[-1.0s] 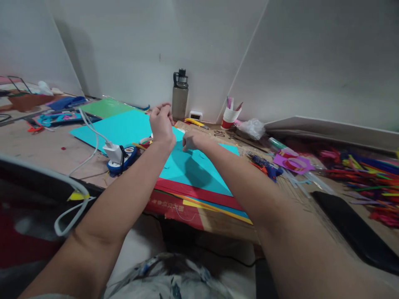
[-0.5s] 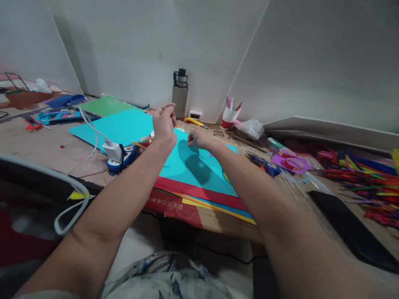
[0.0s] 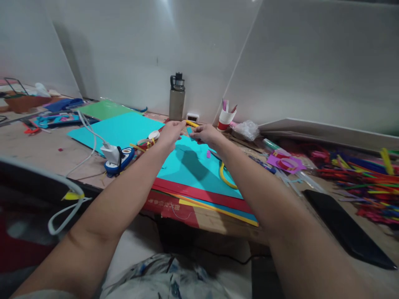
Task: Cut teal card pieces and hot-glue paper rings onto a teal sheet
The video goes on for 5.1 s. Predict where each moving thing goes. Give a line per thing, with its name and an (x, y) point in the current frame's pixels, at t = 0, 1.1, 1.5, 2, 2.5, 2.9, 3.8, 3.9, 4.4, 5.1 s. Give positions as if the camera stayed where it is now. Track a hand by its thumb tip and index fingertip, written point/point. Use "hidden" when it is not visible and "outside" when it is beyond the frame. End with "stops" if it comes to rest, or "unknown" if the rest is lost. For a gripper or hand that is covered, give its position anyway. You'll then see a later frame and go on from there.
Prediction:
small teal card piece: hidden (179, 117) (185, 122) (183, 119) (185, 118) (187, 123) (209, 140) (209, 141) (193, 123) (200, 136)
small teal card piece: hidden hidden (198, 132) (223, 128) (199, 156) hidden hidden hidden hidden (208, 146)
right hand: (189, 136)/(192, 136) (188, 145)/(190, 146) (193, 137)/(194, 139) (218, 133)/(221, 136) (201, 161)/(203, 161) (190, 173)/(192, 169) (210, 139)/(213, 143) (211, 139)/(214, 143) (199, 151)/(202, 152) (208, 143)/(210, 145)

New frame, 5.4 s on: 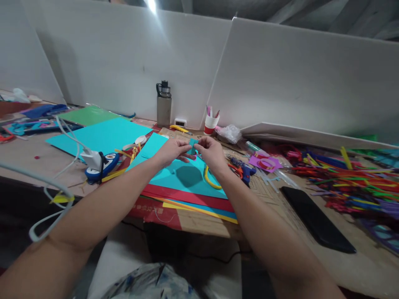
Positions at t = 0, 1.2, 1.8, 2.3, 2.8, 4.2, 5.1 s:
left hand: (197, 147)/(195, 151) (191, 149)/(192, 150) (194, 149)/(197, 149) (192, 147)/(193, 149) (192, 140)/(193, 144) (194, 143)/(195, 144) (196, 146)/(198, 145)
right hand: (194, 145)/(198, 145) (187, 152)/(189, 135) (193, 153)/(189, 139) (188, 152)/(190, 133) (189, 150)/(190, 134) stops

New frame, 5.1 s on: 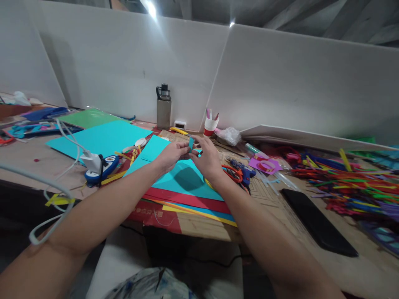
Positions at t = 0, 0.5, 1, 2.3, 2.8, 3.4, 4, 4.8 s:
left hand: (196, 148)/(197, 148) (196, 148)/(197, 151) (201, 154)/(202, 146) (198, 146)/(199, 146) (197, 144)/(195, 148) (196, 143)/(194, 146) (197, 143)/(193, 148) (190, 142)/(191, 145)
right hand: (191, 154)/(190, 136) (196, 143)/(196, 145) (200, 140)/(201, 143) (200, 139)/(199, 142) (197, 141)/(197, 138) (198, 140)/(196, 132) (195, 142)/(193, 138) (194, 145)/(190, 135)

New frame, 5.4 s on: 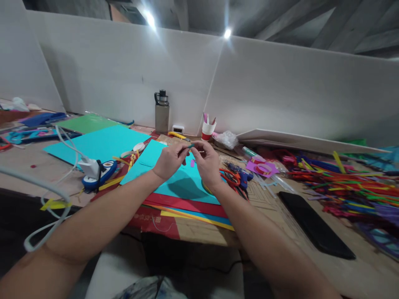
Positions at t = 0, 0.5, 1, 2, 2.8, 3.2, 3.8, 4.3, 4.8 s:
small teal card piece: (190, 145) (188, 153) (188, 167) (188, 167) (191, 147) (192, 147) (190, 146) stops
left hand: (190, 150)/(191, 151) (188, 151)/(187, 153) (185, 170)/(187, 172) (184, 171)/(186, 173) (190, 148)/(188, 149) (195, 149)/(194, 146) (193, 149)/(193, 151) (191, 145)/(187, 149) (192, 147)/(188, 151)
right hand: (193, 148)/(192, 143) (191, 157)/(190, 158) (190, 171)/(189, 173) (192, 168)/(190, 171) (192, 150)/(194, 150) (192, 152)/(193, 152) (191, 151)/(191, 152) (193, 148)/(193, 151) (189, 152)/(191, 153)

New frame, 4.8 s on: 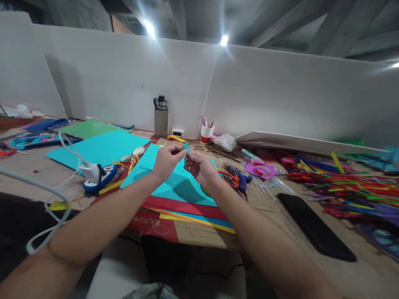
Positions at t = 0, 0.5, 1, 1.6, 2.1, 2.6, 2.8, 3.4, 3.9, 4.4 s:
yellow-handled scissors: (205, 189) (205, 189) (205, 189) (205, 189) (205, 189) (205, 189) (205, 189) (205, 177) (212, 173) (205, 164)
small teal card piece: (187, 148) (189, 148) (184, 148) (186, 148) (186, 152) (185, 156) (186, 157) (190, 154) (186, 151) (184, 152)
left hand: (190, 150)/(186, 154) (190, 151)/(188, 154) (185, 147)/(180, 152) (188, 148)/(185, 150) (188, 148)/(186, 147) (186, 162)/(189, 164) (185, 162)/(187, 165) (191, 155)/(189, 158) (187, 152)/(185, 154) (186, 152)/(183, 153)
right hand: (187, 155)/(189, 156) (190, 153)/(191, 156) (200, 144)/(192, 154) (190, 152)/(189, 158) (187, 156)/(187, 162) (190, 161)/(189, 165) (189, 160)/(189, 163) (208, 180)/(212, 175) (214, 176)/(216, 165) (198, 167)/(200, 170)

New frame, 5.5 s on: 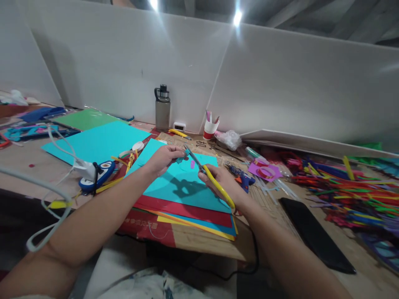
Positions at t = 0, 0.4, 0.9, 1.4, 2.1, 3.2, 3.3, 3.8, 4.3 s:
yellow-handled scissors: (207, 172) (206, 172) (206, 172) (206, 172) (207, 174) (199, 161) (204, 158) (213, 158) (214, 158)
small teal card piece: (186, 153) (186, 153) (186, 153) (186, 153) (186, 155) (190, 165) (192, 162) (193, 156) (190, 154)
left hand: (188, 154)/(186, 155) (188, 155)/(185, 156) (187, 155)/(185, 156) (187, 156)/(186, 156) (188, 156)/(187, 157) (191, 167)/(190, 167) (191, 164)/(191, 163) (193, 153)/(189, 154) (190, 153)/(188, 152)
right hand: (198, 175)/(204, 179) (198, 176)/(203, 180) (197, 176)/(201, 179) (197, 176)/(200, 179) (197, 176)/(202, 181) (195, 166)/(195, 153) (195, 162)/(199, 152) (199, 158)/(207, 154) (199, 158)/(207, 154)

